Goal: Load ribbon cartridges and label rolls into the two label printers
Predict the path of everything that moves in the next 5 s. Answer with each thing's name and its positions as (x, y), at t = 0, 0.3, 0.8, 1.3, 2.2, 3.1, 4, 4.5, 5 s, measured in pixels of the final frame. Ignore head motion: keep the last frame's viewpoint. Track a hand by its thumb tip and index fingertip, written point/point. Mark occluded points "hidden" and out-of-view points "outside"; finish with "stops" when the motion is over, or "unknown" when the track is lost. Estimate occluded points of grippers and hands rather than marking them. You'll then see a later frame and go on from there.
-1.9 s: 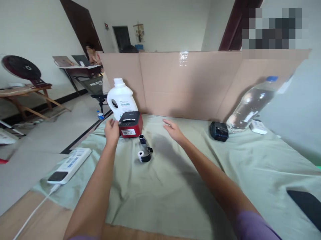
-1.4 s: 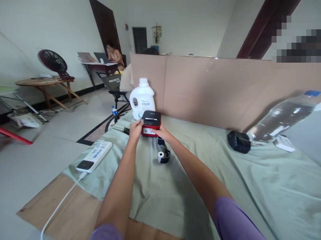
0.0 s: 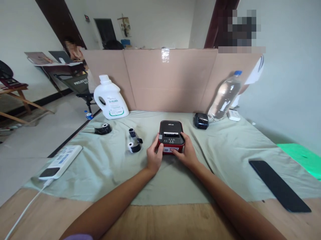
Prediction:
black ribbon cartridge: (133, 136) (133, 136) (133, 136) (133, 136) (133, 136) (133, 136) (135, 133) (136, 132) (171, 133)
label roll with black strip: hidden hidden hidden hidden hidden (159, 119) (113, 137) stops
left hand: (161, 143)/(160, 133) (159, 140)/(163, 137) (159, 138)/(161, 139) (157, 137)/(162, 136) (157, 140)/(161, 139) (158, 141)/(162, 140) (165, 143)/(166, 138) (163, 145)/(165, 138) (162, 143)/(162, 134)
right hand: (172, 149)/(180, 132) (172, 149)/(180, 132) (172, 149)/(180, 133) (172, 149)/(180, 131) (176, 128)/(170, 129) (164, 120)/(162, 115) (114, 134)/(116, 128) (131, 130)/(130, 126) (171, 126)/(170, 126)

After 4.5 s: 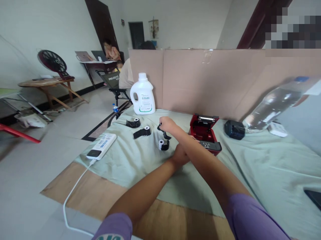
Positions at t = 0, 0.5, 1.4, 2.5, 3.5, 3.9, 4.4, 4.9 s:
red and black label printer: (206, 139) (206, 148) (205, 145) (203, 142) stops
black ribbon cartridge: (164, 131) (203, 138) (207, 141) hidden hidden hidden hidden hidden
left hand: (197, 150)/(198, 143) (196, 148)/(197, 139) (206, 143)/(204, 143) (195, 137)/(192, 125) (196, 137)/(194, 131) (194, 135)/(193, 131) (193, 137)/(192, 131) (194, 133)/(193, 132)
right hand: (161, 129)/(159, 125) (205, 132)/(203, 132) (219, 120)/(214, 122) (216, 139)/(212, 130) (217, 139)/(211, 133) (216, 138)/(210, 132) (215, 140)/(210, 132) (218, 137)/(210, 132)

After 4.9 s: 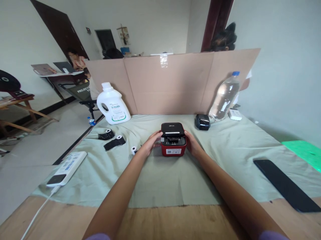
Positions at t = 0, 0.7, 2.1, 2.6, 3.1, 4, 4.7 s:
red and black label printer: (173, 139) (173, 139) (173, 140) (131, 119) (124, 122) stops
small black label printer: (202, 122) (202, 122) (202, 122) (202, 122) (202, 122) (201, 120) (174, 138)
right hand: (184, 132)/(178, 128) (181, 135)/(178, 128) (182, 147)/(181, 134) (133, 128)/(137, 109) (126, 129)/(128, 116) (195, 123)/(210, 114) (169, 143)/(182, 129)

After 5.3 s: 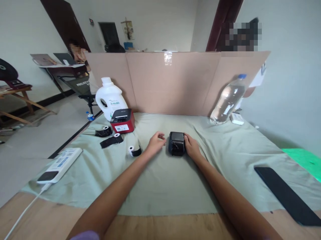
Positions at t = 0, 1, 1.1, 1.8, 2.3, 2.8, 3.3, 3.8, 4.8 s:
label roll with black strip: (134, 151) (134, 151) (134, 151) (134, 151) (134, 151) (134, 151) (134, 151) (134, 151) (175, 134)
label roll with black strip: hidden hidden hidden (176, 139) (176, 139) (175, 138) (132, 134) (130, 140) (130, 141)
left hand: (165, 141)/(165, 136) (169, 140)/(169, 137) (168, 139)/(170, 136) (169, 135)/(169, 130) (171, 136)/(173, 132) (176, 140)/(179, 138) (132, 135)/(128, 132) (127, 141)/(122, 137) (180, 129)/(177, 136)

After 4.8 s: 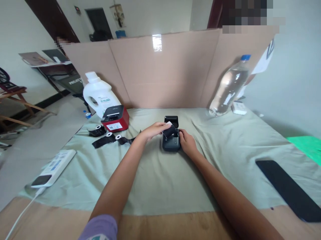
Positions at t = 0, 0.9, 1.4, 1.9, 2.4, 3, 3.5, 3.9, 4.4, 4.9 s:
left hand: (173, 125)/(171, 131) (173, 127)/(174, 126) (176, 130)/(175, 129) (164, 130)/(170, 129) (161, 134)/(169, 133) (167, 132)/(169, 133) (168, 132)/(168, 134) (166, 133)/(169, 127) (167, 133)/(167, 128) (168, 133)/(167, 125)
right hand: (180, 132)/(177, 131) (176, 133)/(175, 137) (174, 135)/(178, 132) (175, 135)/(179, 132) (175, 136)/(179, 132) (176, 126)/(177, 118) (175, 132)/(173, 128) (175, 132)/(174, 126) (177, 132)/(178, 127) (163, 150)/(177, 132)

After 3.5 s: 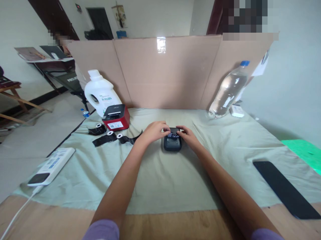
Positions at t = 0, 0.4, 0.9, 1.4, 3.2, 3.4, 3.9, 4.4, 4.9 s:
red and black label printer: (116, 118) (116, 118) (116, 118) (116, 118) (117, 116) (117, 116) (158, 105) (168, 134) (167, 135)
small black label printer: (173, 140) (172, 139) (173, 139) (172, 137) (211, 122) stops
left hand: (170, 131)/(170, 133) (168, 132)/(170, 126) (169, 133)/(168, 128) (169, 133)/(169, 125) (106, 117)/(107, 117) (109, 117)/(110, 117) (146, 107)/(148, 103) (157, 141)/(157, 132) (156, 143)/(154, 133)
right hand: (177, 131)/(175, 127) (177, 132)/(176, 126) (179, 131)/(179, 127) (165, 149)/(178, 132) (119, 125)/(125, 110) unknown

